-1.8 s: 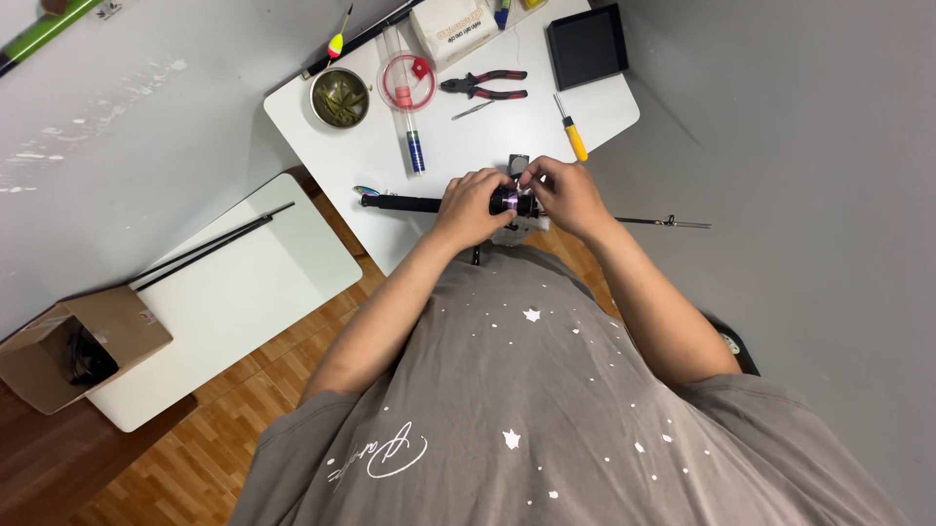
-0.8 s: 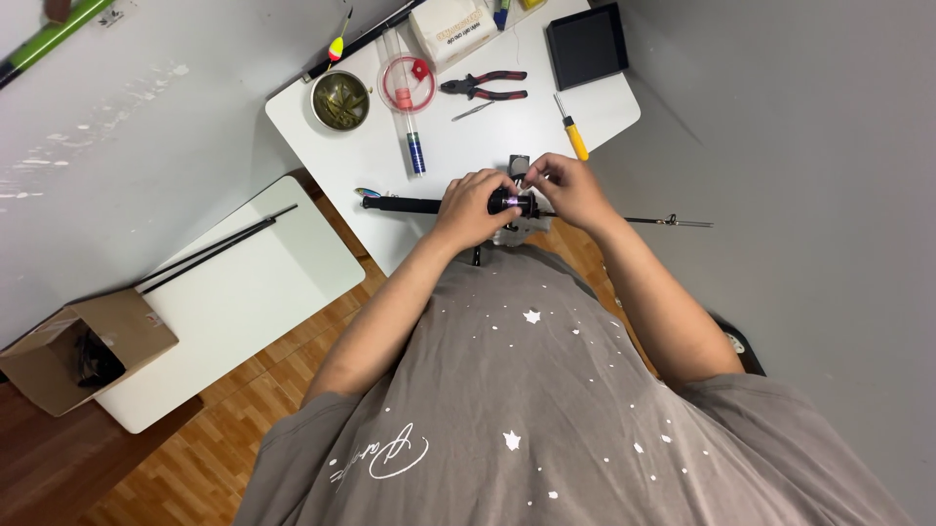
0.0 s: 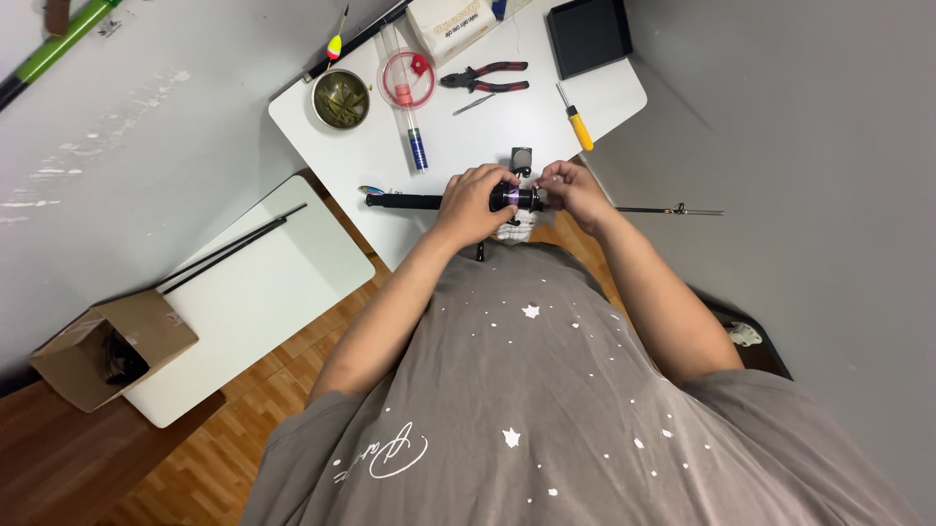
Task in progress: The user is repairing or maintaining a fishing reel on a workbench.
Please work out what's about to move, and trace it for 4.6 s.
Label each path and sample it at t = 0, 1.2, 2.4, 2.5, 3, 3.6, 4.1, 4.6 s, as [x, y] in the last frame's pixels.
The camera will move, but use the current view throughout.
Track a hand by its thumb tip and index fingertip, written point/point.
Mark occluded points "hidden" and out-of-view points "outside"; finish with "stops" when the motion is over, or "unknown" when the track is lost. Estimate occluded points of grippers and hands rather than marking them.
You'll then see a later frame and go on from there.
white cotton swab: [538, 184] hidden hidden hidden hidden hidden [545, 166] [531, 146]
left hand: [512, 211]/[512, 184] [508, 197]/[507, 179] [507, 190]/[506, 179] [506, 185]/[505, 176] [511, 187]/[503, 186] [507, 183]/[504, 181] [511, 210]/[510, 188] [451, 180]/[448, 167]
right hand: [542, 180]/[545, 179] [536, 215]/[537, 219] [529, 219]/[537, 225] [529, 218]/[534, 223] [529, 220]/[533, 220] [532, 219]/[534, 220] [556, 166]/[559, 169] [534, 142]/[536, 136]

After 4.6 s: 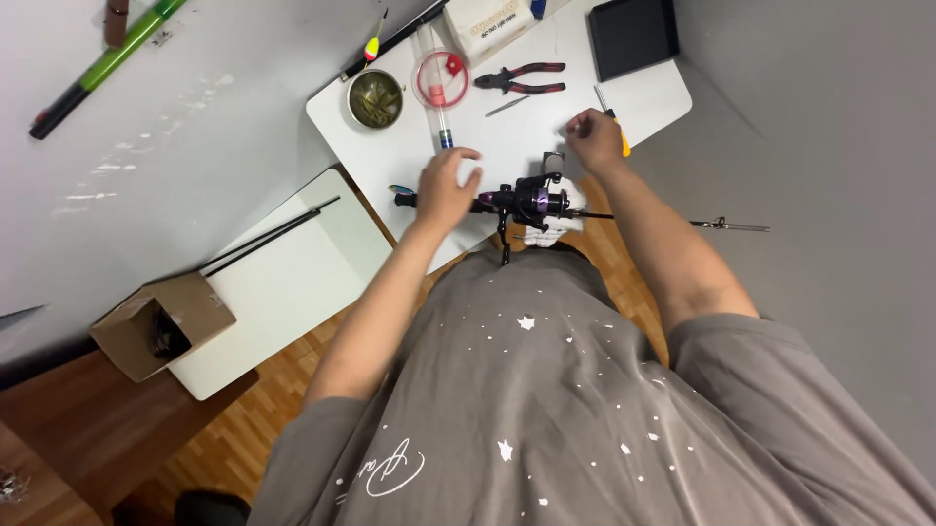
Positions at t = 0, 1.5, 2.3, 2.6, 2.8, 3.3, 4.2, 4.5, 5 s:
white cotton swab: [566, 140] [531, 135] stops
clear tube with pink line spool and blue end: [439, 98] [485, 134] [498, 157] [505, 187] [498, 232] [495, 244] [477, 200] [487, 207] [488, 212]
left hand: [482, 173]/[480, 160] [499, 193]/[491, 144] [507, 179]/[500, 147] [504, 209]/[508, 177] [511, 246]/[508, 229] [507, 259]/[506, 234] [492, 204]/[478, 182] [497, 217]/[492, 196] [498, 225]/[499, 195]
right hand: [570, 137]/[572, 130] [545, 149]/[538, 119] [576, 188]/[571, 189] [592, 178]/[588, 182] [586, 169]/[584, 171] [542, 170]/[548, 169] [529, 244]/[527, 238] [534, 207]/[530, 200] [540, 200]/[529, 188]

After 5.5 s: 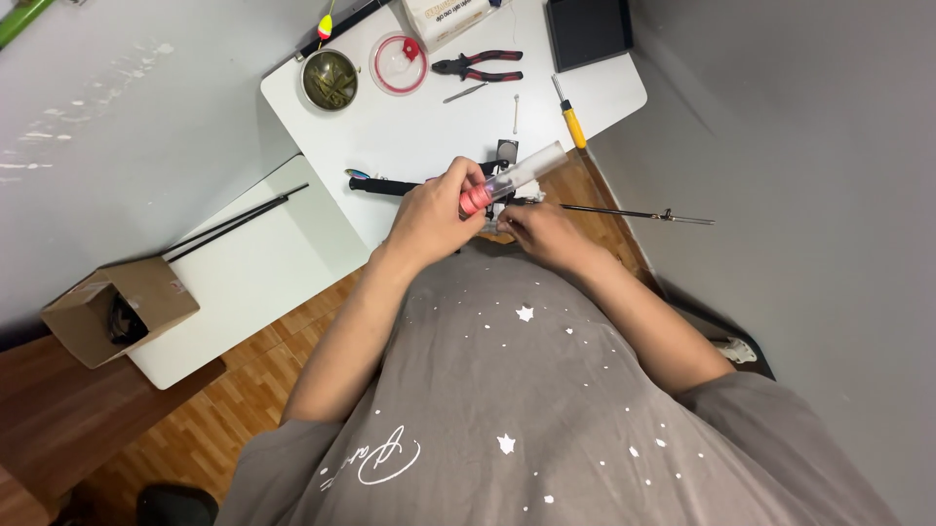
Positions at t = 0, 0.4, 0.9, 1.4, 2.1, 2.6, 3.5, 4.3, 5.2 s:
clear tube with pink line spool and blue end: [472, 200] [477, 198] [479, 200] [479, 205] [485, 210] stops
left hand: [479, 211]/[475, 180] [484, 217]/[487, 184] [485, 216]/[487, 171] [488, 218]/[488, 177] [496, 223]/[500, 185] [495, 221]/[498, 178] [502, 224]/[502, 184] [497, 218]/[506, 187] [496, 233]/[507, 193]
right hand: [501, 228]/[504, 225] [524, 172]/[512, 169] [507, 217]/[508, 212] [499, 214]/[494, 205] [521, 188]/[521, 188] [497, 249]/[494, 243] [511, 183]/[507, 185] [500, 225]/[508, 225] [513, 186]/[514, 189]

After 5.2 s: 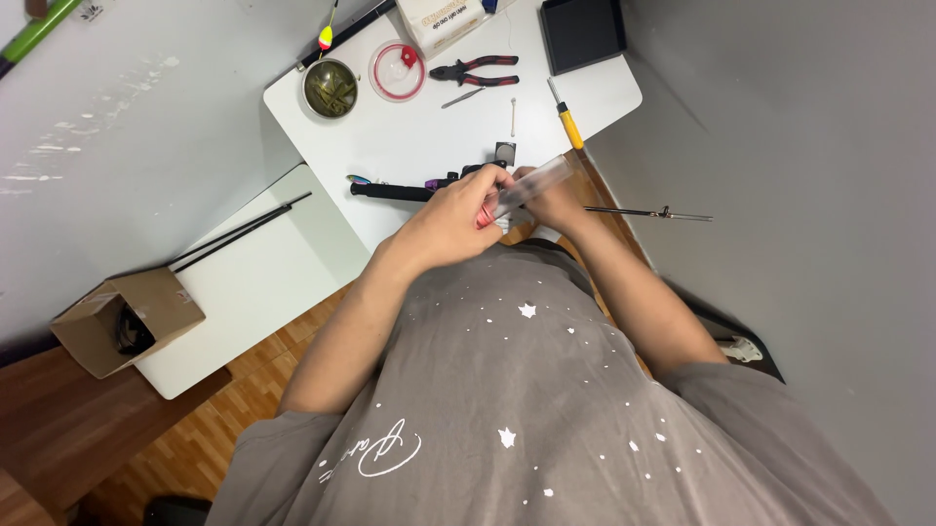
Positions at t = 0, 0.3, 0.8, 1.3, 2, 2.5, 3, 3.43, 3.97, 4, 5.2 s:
left hand: [496, 231]/[505, 191] [495, 221]/[508, 183] [498, 221]/[508, 177] [497, 228]/[511, 191] [490, 229]/[513, 189] [488, 209]/[502, 173] [485, 223]/[497, 193] [489, 221]/[502, 192] [493, 226]/[504, 194] stops
right hand: [512, 185]/[513, 189] [512, 206]/[508, 199] [503, 222]/[502, 217] [508, 187]/[506, 167] [516, 218]/[511, 209] [502, 217]/[509, 214] [511, 178]/[513, 177] [522, 177]/[521, 180] [513, 213]/[511, 204] [512, 218]/[508, 207] [518, 207]/[520, 202]

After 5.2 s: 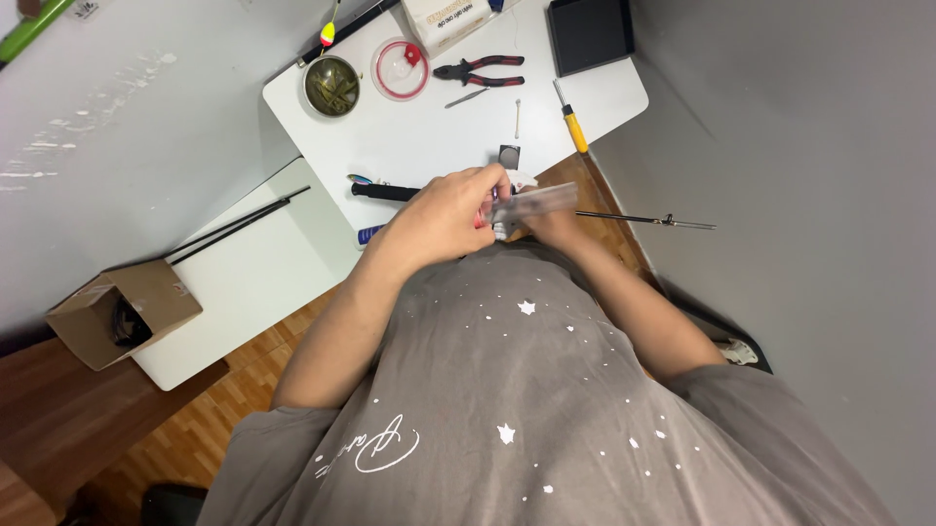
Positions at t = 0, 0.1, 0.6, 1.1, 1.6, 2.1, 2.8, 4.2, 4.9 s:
left hand: [489, 228]/[499, 195] [489, 224]/[503, 193] [489, 226]/[501, 196] [487, 233]/[502, 196] [491, 219]/[511, 187] [492, 208]/[510, 171] [481, 225]/[490, 191] [485, 214]/[506, 173] [487, 207]/[497, 174]
right hand: [518, 208]/[519, 202] [512, 223]/[511, 212] [506, 209]/[505, 199] [520, 175]/[519, 172] [513, 215]/[512, 205] [510, 221]/[514, 219] [515, 177]/[520, 176] [509, 197]/[512, 176] [507, 224]/[508, 189]

